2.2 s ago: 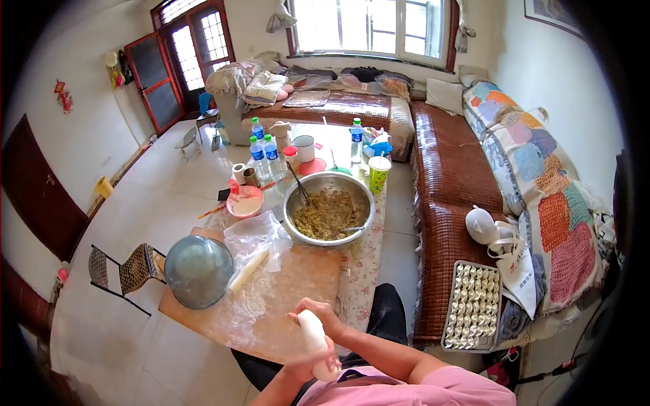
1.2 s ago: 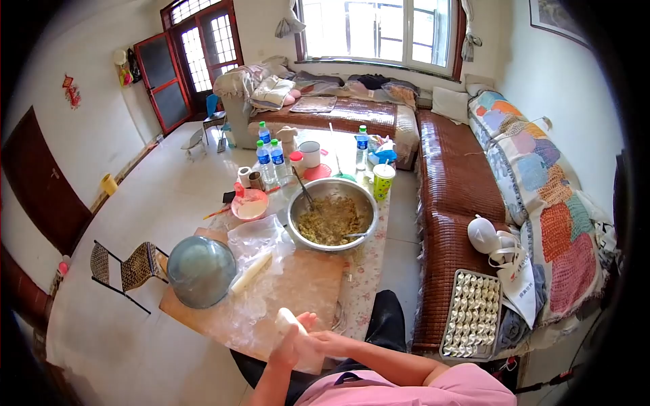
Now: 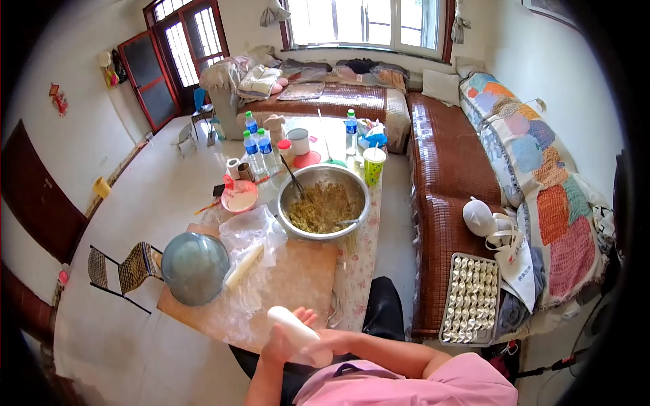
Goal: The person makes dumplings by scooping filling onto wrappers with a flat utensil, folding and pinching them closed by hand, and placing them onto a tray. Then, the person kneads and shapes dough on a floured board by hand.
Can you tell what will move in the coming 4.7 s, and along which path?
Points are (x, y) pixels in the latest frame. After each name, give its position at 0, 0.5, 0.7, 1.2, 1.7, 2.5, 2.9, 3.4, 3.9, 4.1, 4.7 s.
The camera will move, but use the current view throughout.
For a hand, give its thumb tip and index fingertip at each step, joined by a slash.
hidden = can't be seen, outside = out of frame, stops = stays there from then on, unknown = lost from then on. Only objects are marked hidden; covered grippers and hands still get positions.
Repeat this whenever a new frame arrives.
white dough piece: (298, 332) (294, 335) (307, 328) (306, 306) (306, 317) (309, 316) (297, 308) (297, 313) (289, 311) (294, 301) (298, 313)
left hand: (275, 320)/(305, 315) (292, 313)/(297, 311) (326, 330)/(326, 332) (328, 344)/(318, 325) (332, 355)/(327, 346) (321, 352)/(314, 319) (322, 338)/(312, 322) (318, 341)/(314, 334) (312, 347)/(309, 329) (316, 340)/(303, 320) (316, 342)/(316, 336)
right hand: (303, 348)/(295, 343) (309, 357)/(300, 359) (314, 311)/(290, 329) (304, 307)/(298, 304) (299, 283)/(285, 293) (299, 308)/(292, 303) (283, 297)/(280, 294) (296, 274)/(280, 287) (274, 323)/(273, 319) (272, 299)/(277, 302) (294, 267)/(291, 278)

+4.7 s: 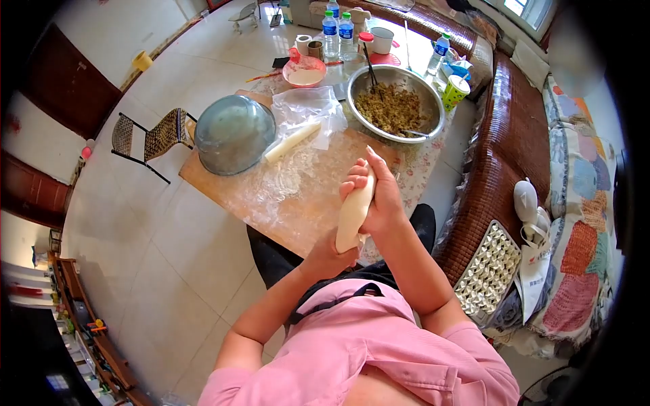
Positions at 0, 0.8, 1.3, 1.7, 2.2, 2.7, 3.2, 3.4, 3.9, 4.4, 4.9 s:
white dough piece: (354, 208) (350, 199) (352, 205) (349, 213) (332, 225) (351, 208) (351, 219) (345, 213) (360, 208) (341, 225) (352, 197)
left hand: (360, 249)/(361, 242) (353, 241)/(348, 219) (354, 241)/(351, 219) (359, 254)/(357, 240) (306, 169)/(334, 184) (364, 249)/(358, 242) (364, 255)/(358, 255) (357, 236)/(356, 231) (359, 251)/(353, 235) (356, 237)/(353, 245) (354, 247)/(349, 213)
right hand: (371, 151)/(364, 162) (335, 188)/(333, 193) (357, 166)/(355, 177) (360, 155)/(353, 166) (330, 244)/(314, 237) (342, 181)/(332, 185) (360, 162)/(344, 171) (346, 187)/(323, 201) (367, 166)/(352, 174) (352, 192)/(320, 215) (340, 191)/(334, 193)

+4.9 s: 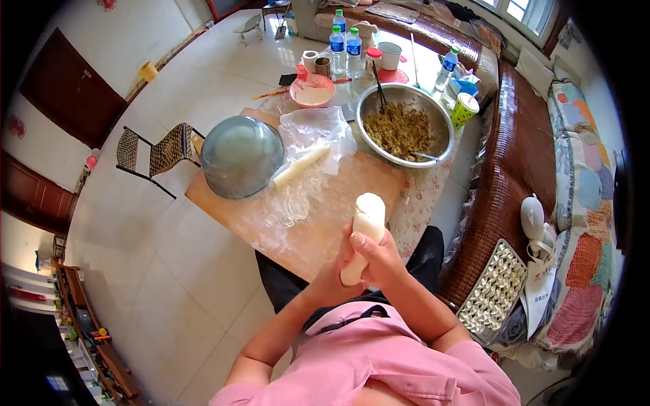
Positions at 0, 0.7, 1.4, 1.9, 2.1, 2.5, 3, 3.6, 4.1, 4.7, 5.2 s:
white dough piece: (365, 233) (336, 235) (318, 228) (318, 228) (318, 228) (318, 228) (318, 228) (319, 229) (318, 232) (304, 208) (298, 213)
translucent plastic bag: (316, 134) (316, 134) (301, 123) (293, 124) (290, 126) (298, 130) (303, 139) (303, 133) stops
red-handled cleaver: (347, 112) (347, 112) (347, 112) (347, 112) (347, 111) (352, 115) (351, 112) (359, 207) (340, 235) (431, 208) (422, 198)
left hand: (365, 282)/(361, 248) (336, 242)/(337, 245) (294, 210)/(286, 202) (281, 138)/(277, 138) (271, 146)/(268, 143) (295, 171)/(289, 162) (293, 176)/(286, 165) (333, 259)/(327, 244) (324, 263)/(325, 252) (267, 220)/(271, 210) (326, 226)/(328, 213)
right hand: (354, 235)/(347, 234) (341, 196)/(329, 210) (315, 119)/(313, 116) (317, 108)/(314, 108) (323, 118)/(328, 113) (321, 115)/(328, 113) (328, 112)/(337, 110) (363, 235)/(364, 221) (358, 251)/(363, 249) (423, 233)/(433, 217) (385, 220)/(392, 208)

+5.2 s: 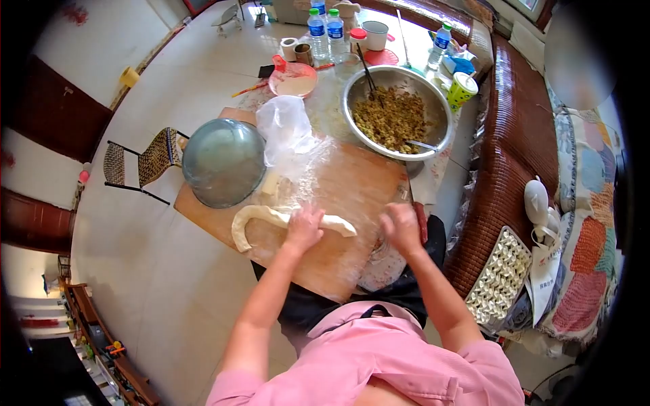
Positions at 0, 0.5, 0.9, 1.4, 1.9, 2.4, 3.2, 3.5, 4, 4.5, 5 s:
white dough piece: (289, 218) (288, 238) (288, 238) (288, 238) (288, 238) (293, 241) (303, 228) (301, 217) (305, 218) (312, 220) (310, 241)
translucent plastic bag: (286, 130) (286, 130) (270, 136) (275, 143) (284, 137) stops
left hand: (320, 229)/(321, 216) (323, 201)/(324, 192) (268, 158)/(247, 144) (271, 184)/(269, 176) (293, 217)/(295, 210) (321, 253)/(315, 237) (319, 224)/(312, 206) (339, 196)/(328, 172) (329, 196)/(320, 177) (324, 202)/(312, 182) (316, 241)/(312, 222)
right hand: (382, 221)/(389, 208) (339, 189)/(339, 181) (295, 86)/(292, 84) (290, 90)/(287, 88) (313, 144)/(311, 141) (330, 224)/(327, 213) (330, 238)/(338, 213) (317, 184)/(322, 165) (330, 199)/(341, 176) (342, 191)/(353, 171) (316, 248)/(320, 219)

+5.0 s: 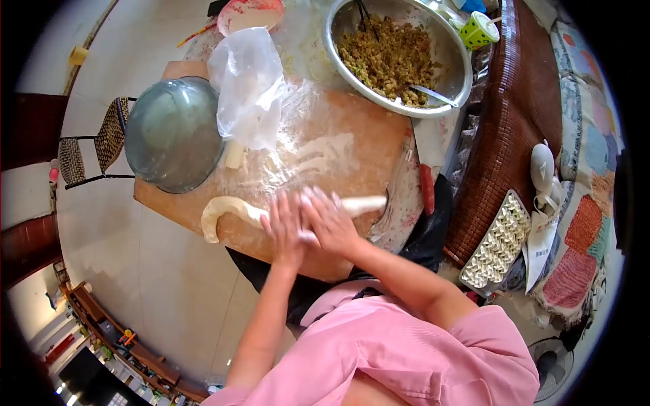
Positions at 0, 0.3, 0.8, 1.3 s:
white dough piece: (295, 218) (293, 205) (287, 189) (294, 206)
left hand: (303, 218)/(295, 197) (299, 204)/(291, 180) (294, 158)/(273, 138) (329, 179)/(309, 155)
right hand: (304, 233)/(306, 198) (306, 202)/(310, 166) (315, 146)/(327, 119) (325, 184)/(331, 151)

